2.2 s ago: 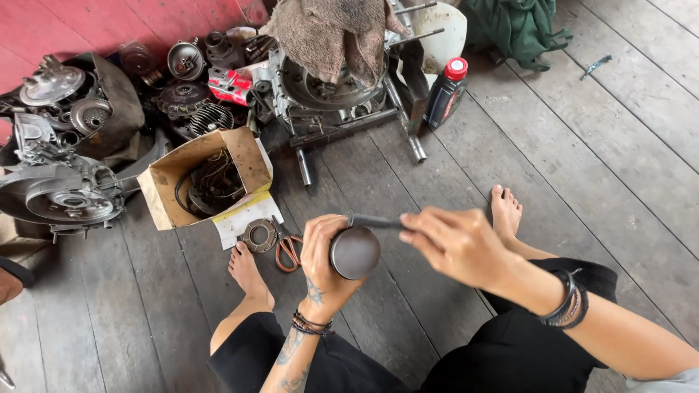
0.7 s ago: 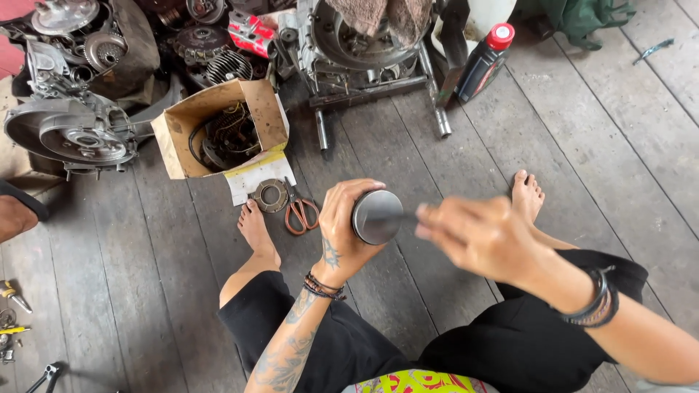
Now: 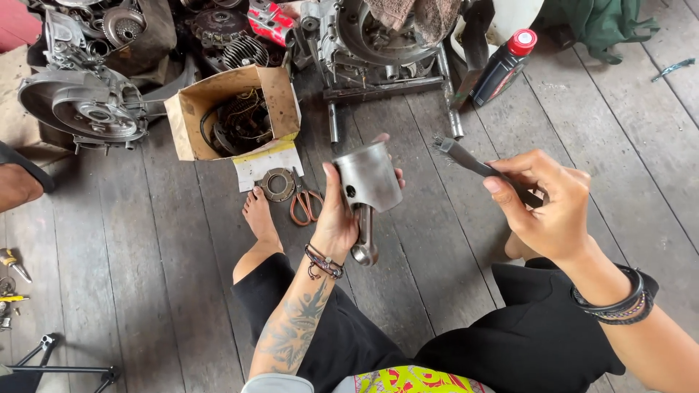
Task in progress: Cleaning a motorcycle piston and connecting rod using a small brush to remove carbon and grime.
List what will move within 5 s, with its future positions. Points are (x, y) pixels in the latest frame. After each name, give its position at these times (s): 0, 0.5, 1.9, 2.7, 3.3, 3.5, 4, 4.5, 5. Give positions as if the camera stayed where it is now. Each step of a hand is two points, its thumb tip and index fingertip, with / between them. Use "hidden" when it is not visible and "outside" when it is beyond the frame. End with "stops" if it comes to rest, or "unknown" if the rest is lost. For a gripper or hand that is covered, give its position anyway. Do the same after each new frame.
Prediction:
silver piston with connecting rod: (367, 191) (383, 199) (387, 206) (370, 197) (367, 196) (370, 197) (370, 198) (380, 201) (388, 203)
small black wire brush: (491, 172) (444, 201) (451, 202) (432, 244) (435, 232) (436, 231) (437, 244) (442, 250) (447, 229)
left hand: (322, 164)/(378, 144) (361, 174)/(389, 152) (346, 163)/(399, 159) (320, 159)/(372, 153) (319, 157)/(372, 156) (324, 157)/(375, 159) (325, 158)/(375, 160) (338, 161)/(387, 164) (345, 161)/(394, 168)
right hand: (485, 182)/(496, 172) (447, 208)/(449, 199) (453, 211)/(455, 204) (434, 243)/(441, 247) (429, 230)/(440, 236) (428, 234)/(440, 236) (432, 243)/(441, 243) (435, 252)/(445, 250) (438, 232)/(448, 230)

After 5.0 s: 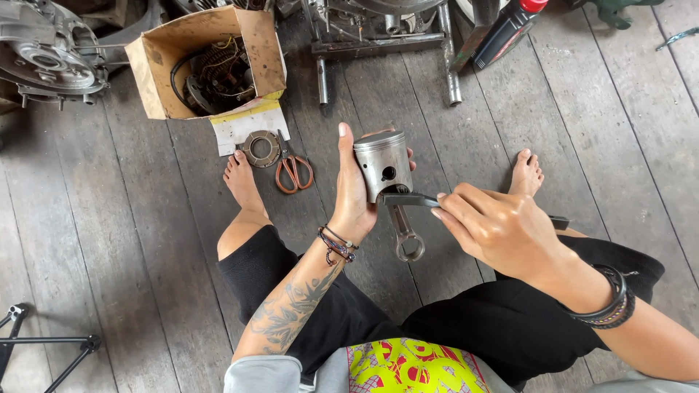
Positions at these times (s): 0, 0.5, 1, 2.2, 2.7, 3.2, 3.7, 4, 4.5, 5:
silver piston with connecting rod: (386, 174) (352, 155) (345, 131) (312, 116) (336, 124) (339, 124) (341, 126) (345, 128) (349, 131) (357, 134)
small black wire brush: (450, 203) (434, 212) (443, 192) (389, 192) (394, 190) (394, 196) (403, 205) (403, 207) (403, 203) (397, 201)
left hand: (339, 125)/(393, 134) (289, 121)/(347, 119) (307, 119)/(330, 106) (260, 137)/(315, 77) (300, 135)/(344, 87) (300, 132)/(358, 97) (303, 132)/(359, 98) (309, 131)/(368, 104) (312, 133)/(375, 111) (321, 133)/(375, 105)
right hand: (440, 206)/(451, 204) (427, 214)/(434, 209) (460, 207)/(436, 179) (422, 225)/(406, 194) (422, 215)/(402, 182) (419, 221)/(407, 185) (428, 236)/(414, 203) (426, 236)/(414, 203) (425, 234)/(412, 201) (413, 222)/(409, 196)

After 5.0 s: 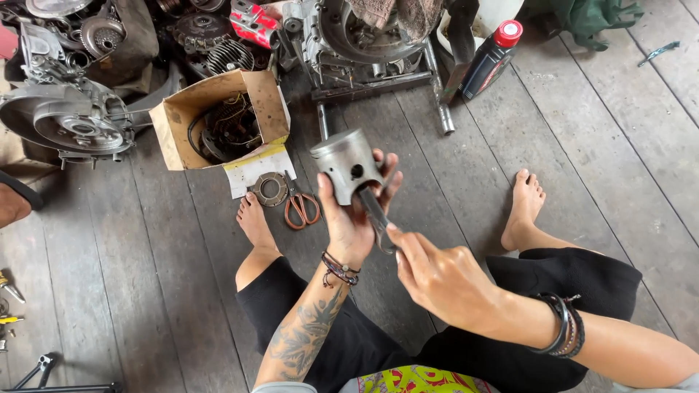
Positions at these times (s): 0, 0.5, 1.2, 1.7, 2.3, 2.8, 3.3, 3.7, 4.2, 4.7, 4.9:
silver piston with connecting rod: (351, 175) (354, 175) (368, 180) (361, 176) (364, 175) (372, 177) (372, 177) (373, 176) (365, 175) (368, 175) (372, 176)
small black wire brush: (390, 233) (391, 234) (403, 240) (405, 241) (406, 245) (411, 235) (404, 252) (401, 252) (415, 236) (402, 250) (416, 236)
left hand: (318, 176)/(366, 148) (322, 170)/(373, 151) (338, 173)/(387, 161) (331, 167)/(378, 155) (335, 168)/(381, 157) (344, 169)/(396, 163) (344, 167)/(393, 159) (345, 167)/(393, 157) (336, 165)/(386, 156) (339, 164)/(386, 156) (342, 165)/(390, 157)
right hand: (407, 252)/(401, 227) (404, 255)/(402, 237) (409, 252)/(409, 234) (406, 252)/(406, 234) (411, 257)/(412, 241) (415, 245)/(408, 222) (410, 263)/(405, 243) (409, 269)/(404, 251) (419, 248)/(415, 228) (414, 268)/(412, 253) (421, 250)/(416, 234)

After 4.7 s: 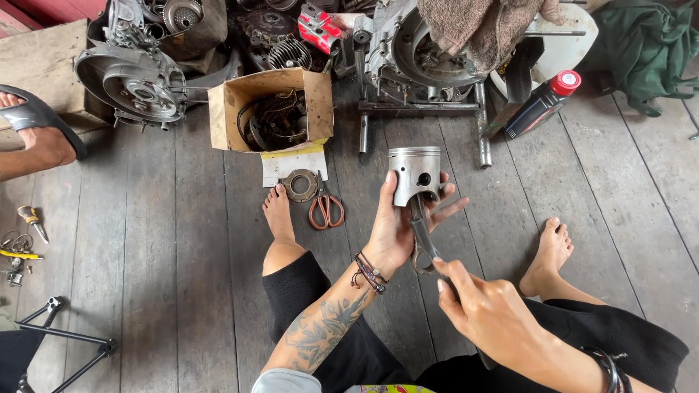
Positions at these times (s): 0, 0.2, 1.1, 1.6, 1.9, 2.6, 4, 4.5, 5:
small black wire brush: (439, 265) (455, 254) (445, 270) (448, 260) (446, 267) (451, 261) (453, 268) (447, 274) (452, 271)
right hand: (448, 286)/(449, 270) (458, 269)/(457, 252) (453, 288)/(451, 270) (461, 279)/(458, 258) (458, 283)/(452, 261) (463, 275)/(462, 257) (462, 282)/(459, 260) (457, 293)/(453, 275) (464, 285)/(460, 267)

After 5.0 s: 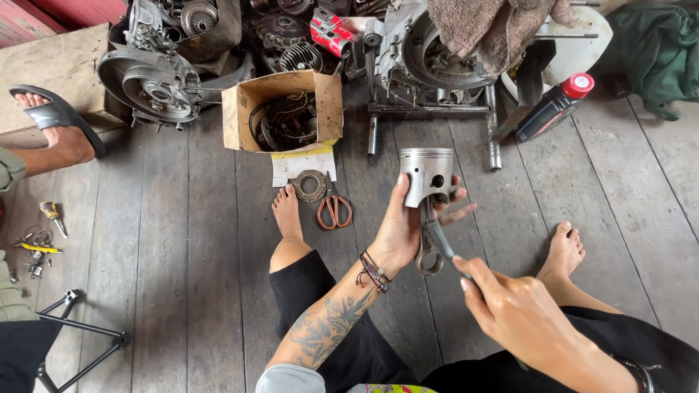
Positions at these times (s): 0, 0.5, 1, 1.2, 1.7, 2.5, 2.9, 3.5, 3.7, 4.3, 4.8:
silver piston with connecting rod: (427, 187) (439, 192) (432, 189) (419, 182) (419, 181) (381, 181) (400, 165) (385, 161) (389, 169) (403, 192) (417, 196)
small black wire brush: (461, 273) (472, 262) (461, 262) (458, 272) (458, 273) (498, 255) (479, 241) (463, 275) (449, 287) (445, 297) (439, 291)
left hand: (403, 170)/(450, 172) (415, 179)/(459, 173) (407, 174)/(453, 170) (394, 168)/(440, 162) (394, 170)/(437, 160) (359, 196)/(391, 142) (380, 175)/(400, 143) (355, 156)/(396, 135) (356, 167)/(406, 146) (382, 191)/(424, 146) (397, 188)/(449, 179)
right hand: (472, 287)/(468, 269) (479, 273)/(474, 254) (471, 276)/(465, 256) (466, 289)/(462, 269) (464, 289)/(464, 275) (484, 273)/(494, 254) (452, 252)/(445, 237) (467, 275)/(442, 250) (455, 289)/(426, 281) (447, 295)/(443, 304) (437, 291)/(434, 297)

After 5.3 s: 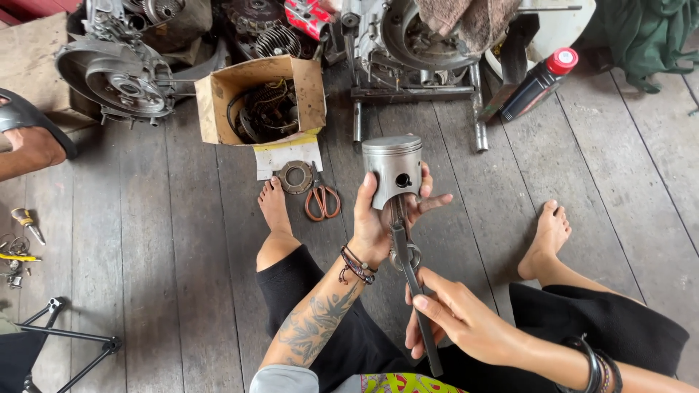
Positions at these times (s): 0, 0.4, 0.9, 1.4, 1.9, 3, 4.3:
silver piston with connecting rod: (394, 181) (401, 182) (416, 186) (406, 181) (415, 185) stops
small black wire brush: (416, 295) (420, 286) (431, 273) (429, 283) (445, 272) (430, 279) (427, 281)
left hand: (370, 172)/(425, 163) (377, 171)/(432, 166) (397, 178)/(444, 168) (381, 171)/(435, 164) (392, 174)/(446, 174) (393, 176)/(445, 170) (391, 176)/(440, 167)
right hand: (415, 298)/(413, 306) (422, 294)/(416, 301) (433, 268)/(424, 278) (430, 284)/(427, 293) (445, 266)/(438, 275) (432, 276)/(425, 285) (428, 274)/(420, 284)

